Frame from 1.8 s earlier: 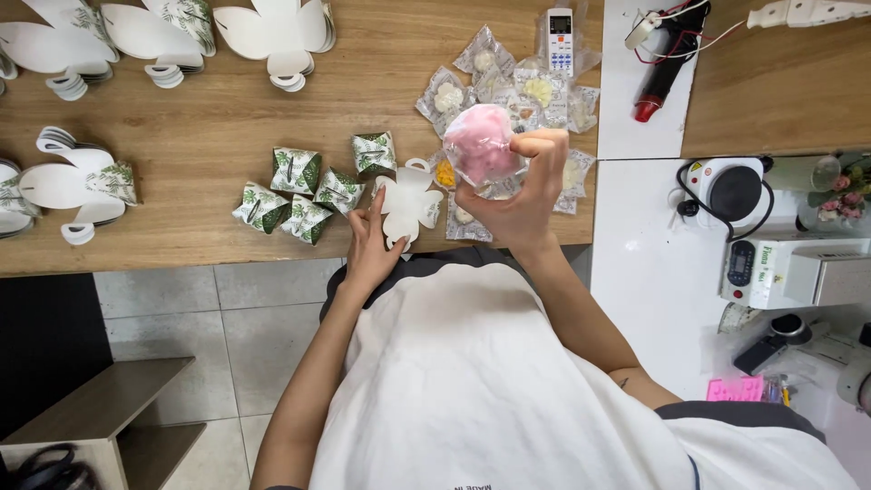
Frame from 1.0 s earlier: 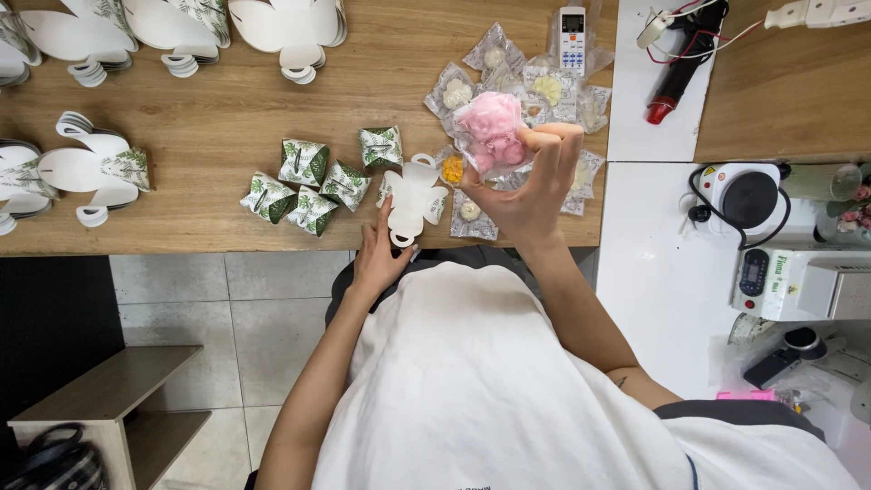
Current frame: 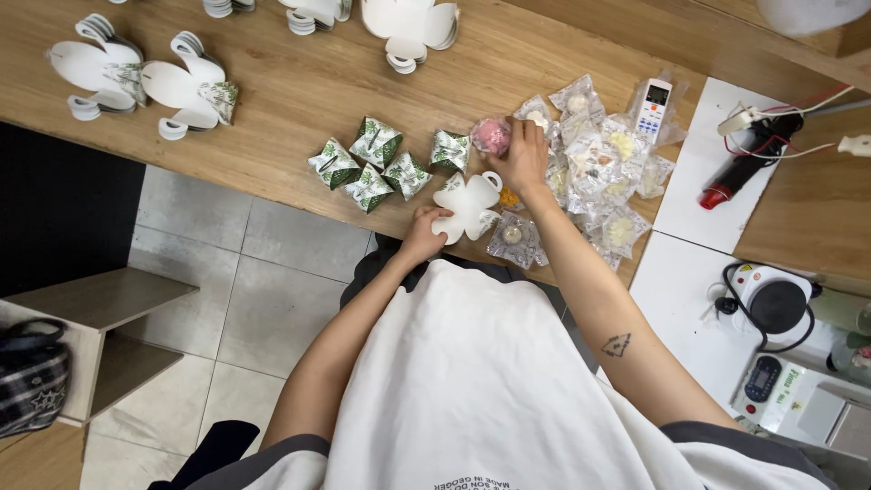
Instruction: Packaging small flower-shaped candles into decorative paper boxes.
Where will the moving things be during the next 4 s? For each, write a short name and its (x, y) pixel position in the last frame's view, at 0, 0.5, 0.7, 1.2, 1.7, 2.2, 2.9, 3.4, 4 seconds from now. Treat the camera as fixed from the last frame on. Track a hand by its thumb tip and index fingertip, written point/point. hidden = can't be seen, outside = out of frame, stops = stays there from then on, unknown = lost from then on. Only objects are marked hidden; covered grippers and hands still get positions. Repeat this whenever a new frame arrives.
leaf-print paper box: (465, 207) (367, 143) (293, 97) (283, 108) stops
leaf-print paper box: (450, 150) (450, 150) (450, 150) (450, 150) (456, 161) (456, 172) (447, 219) (452, 219) (452, 208)
left hand: (446, 234)/(450, 212) (352, 182)/(351, 159) (300, 139)/(293, 119) (291, 147)/(274, 134) (447, 235)/(439, 233) (454, 236)/(448, 234) (438, 214)/(435, 213) (445, 214)/(442, 215) (452, 213)/(449, 209)
right hand: (490, 151)/(508, 119) (518, 192)/(526, 168) (502, 194)/(510, 171) (455, 168)/(456, 128) (458, 167)/(469, 163) (467, 163)/(457, 160) (455, 221)/(457, 217) (459, 226)/(462, 220) (454, 230)/(461, 200)

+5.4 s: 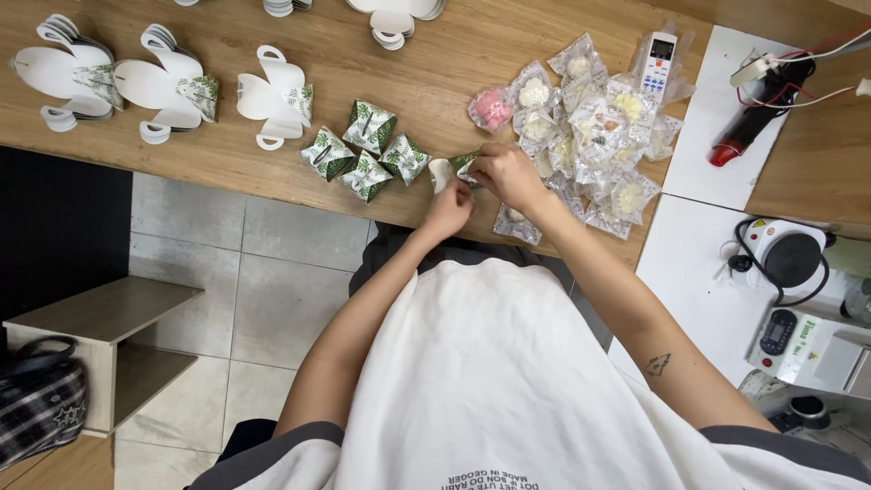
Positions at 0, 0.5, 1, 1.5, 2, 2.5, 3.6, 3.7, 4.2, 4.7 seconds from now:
leaf-print paper box: (460, 171) (467, 177) (471, 177) (469, 176) (466, 179) (463, 188) (462, 192) (462, 192) (469, 190) (295, 96)
pale yellow candle in clear wrapper: hidden hidden hidden hidden hidden (464, 185) (507, 87) (504, 85) (492, 77) (492, 77)
left hand: (469, 198)/(471, 196) (463, 173)/(457, 172) (466, 175)/(464, 171) (469, 175)/(465, 177) (453, 172)/(449, 169) (456, 218)/(462, 145) (448, 197)/(453, 172) (445, 193)/(452, 171) (428, 177)/(439, 164) (261, 91)/(263, 90)
right hand: (475, 179)/(475, 173) (484, 184)/(485, 178) (487, 179)/(489, 174) (485, 185)/(490, 182) (488, 186)/(496, 173) (479, 209)/(477, 166) (507, 103)/(533, 73) (513, 101)/(545, 64) (516, 155)/(544, 118) (493, 178)/(508, 148)

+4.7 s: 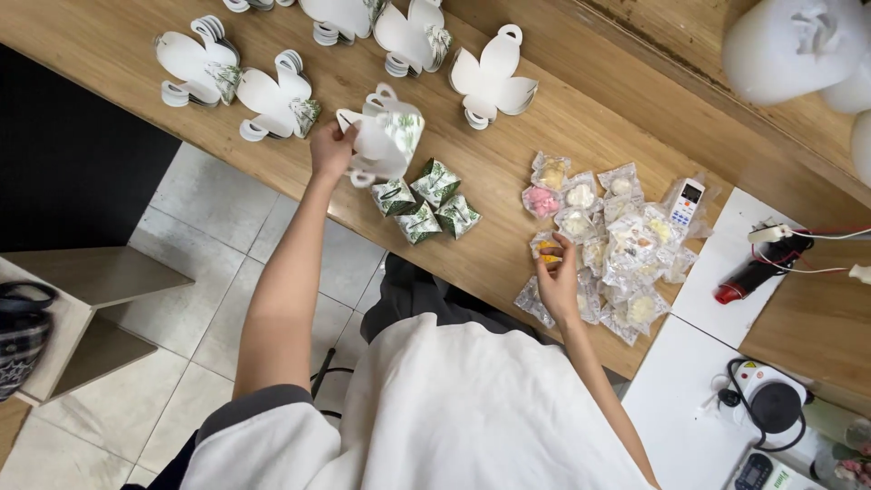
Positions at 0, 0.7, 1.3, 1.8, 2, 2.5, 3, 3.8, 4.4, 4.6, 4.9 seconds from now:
leaf-print paper box: (384, 137) (356, 131) (363, 131) (356, 131) (357, 133) (359, 134) (368, 137) stops
leaf-print paper box: (457, 215) (457, 215) (457, 215) (457, 215) (457, 215) (457, 215) (457, 215) (465, 236) (464, 241) (473, 246) (476, 251)
left hand: (358, 125)/(359, 125) (332, 112)/(327, 121) (335, 101)/(330, 92) (331, 110)/(320, 101) (329, 114)/(322, 102) (339, 122)/(322, 96) (351, 121)/(330, 82) (461, 268)/(447, 253) (459, 240)/(456, 243) (467, 242)/(462, 244) (471, 248)/(465, 249)
right hand: (534, 255)/(553, 233) (367, 169)/(386, 120) (384, 161)/(399, 125) (394, 157)/(401, 128) (394, 157)/(404, 129) (391, 159)/(402, 127) (461, 172)/(471, 162) (491, 236)/(487, 219) (480, 251)/(484, 244) (486, 251)/(491, 245) (494, 258)/(485, 246)

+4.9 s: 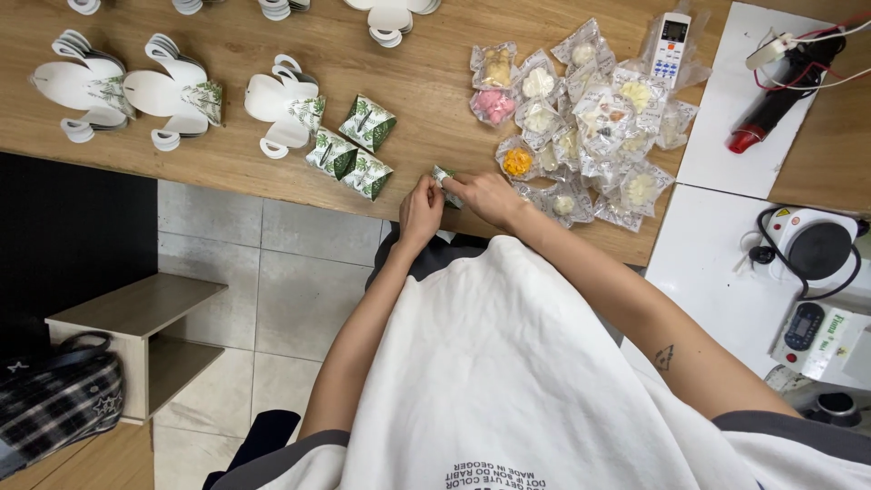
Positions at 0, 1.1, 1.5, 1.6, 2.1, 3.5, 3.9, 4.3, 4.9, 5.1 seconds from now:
leaf-print paper box: (448, 188) (424, 180) (423, 173) (426, 169) (430, 172) (438, 182) stops
white flower candle in clear wrapper: hidden hidden hidden hidden hidden (442, 184) (449, 181) (542, 137) (630, 104) (635, 101)
left hand: (439, 186)/(434, 189) (430, 190)/(392, 165) (415, 188)/(413, 155) (429, 188)/(424, 164) (427, 168)/(427, 168) (441, 222)/(434, 152) (444, 221)/(424, 148) (442, 202)/(427, 161) (424, 193)/(412, 167) (414, 184)/(387, 175)
right hand: (460, 193)/(447, 183) (452, 192)/(457, 174) (442, 176)/(427, 166) (440, 178)/(433, 168) (441, 177)/(442, 169) (454, 188)/(449, 161) (456, 170)/(457, 163) (565, 128)/(565, 127) (658, 119)/(687, 110) (612, 123)/(628, 109)

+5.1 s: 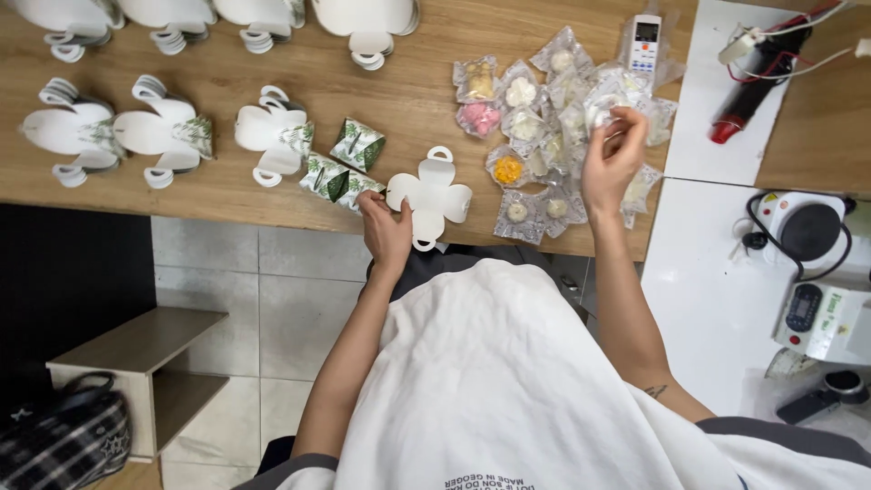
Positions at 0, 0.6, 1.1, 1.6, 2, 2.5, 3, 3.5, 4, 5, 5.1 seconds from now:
leaf-print paper box: (430, 199) (370, 188) (267, 129) (244, 113) (248, 118) (268, 118) (251, 118) (272, 121) (260, 127) stops
leaf-print paper box: (359, 191) (359, 191) (359, 191) (359, 191) (359, 191) (359, 191) (359, 191) (361, 198) (376, 199) (402, 193) (406, 194)
left hand: (406, 201)/(379, 194) (319, 176)/(316, 178) (217, 123)/(224, 124) (205, 122)/(209, 117) (221, 123)/(193, 102) (303, 139)/(264, 78) (317, 161)/(296, 86) (312, 141)/(304, 97) (365, 209)/(359, 210) (402, 202)/(397, 200) (404, 201)/(399, 198)
right hand: (594, 127)/(609, 113) (473, 186)/(469, 170) (323, 156)/(320, 119) (288, 167)/(297, 129) (291, 170)/(296, 124) (314, 155)/(316, 138) (313, 149)/(311, 115) (366, 195)/(351, 175) (375, 208)/(371, 203) (414, 211)/(405, 181) (414, 212)/(409, 186)

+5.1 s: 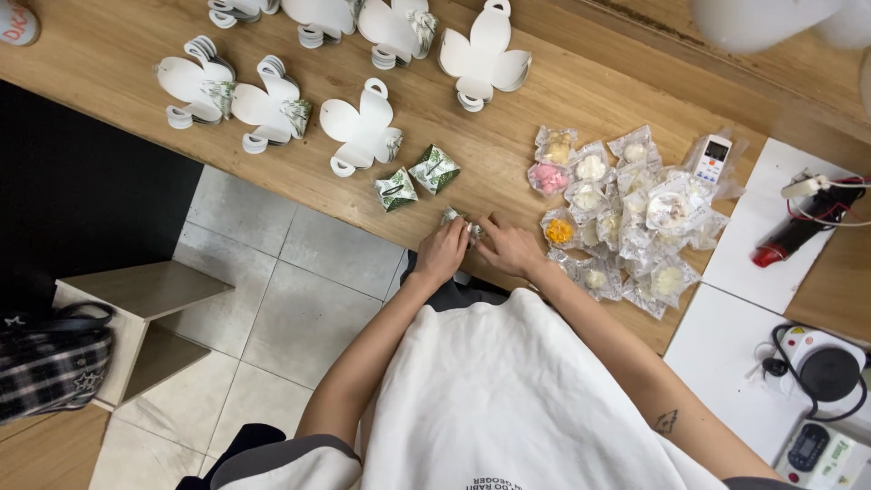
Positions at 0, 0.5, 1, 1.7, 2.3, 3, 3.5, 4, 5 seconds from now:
leaf-print paper box: (464, 226) (458, 223) (468, 219) (483, 226) (487, 224) (485, 227) (480, 235) (483, 228) (460, 187)
cream flower candle in clear wrapper: hidden hidden hidden hidden hidden (495, 229) (507, 234) (595, 174) (579, 177)
left hand: (467, 231)/(462, 228) (459, 229)/(442, 224) (474, 251)/(475, 240) (478, 221)/(472, 223) (476, 215)/(475, 215) (473, 271)/(492, 198) (479, 270)/(486, 198) (473, 261)/(472, 223) (439, 230)/(413, 160)
right hand: (475, 244)/(476, 219) (484, 235)/(468, 214) (483, 224)/(483, 221) (499, 231)/(499, 229) (504, 233)/(509, 222) (483, 250)/(499, 219) (520, 231)/(517, 220) (593, 214)/(586, 198) (504, 209)/(501, 184)

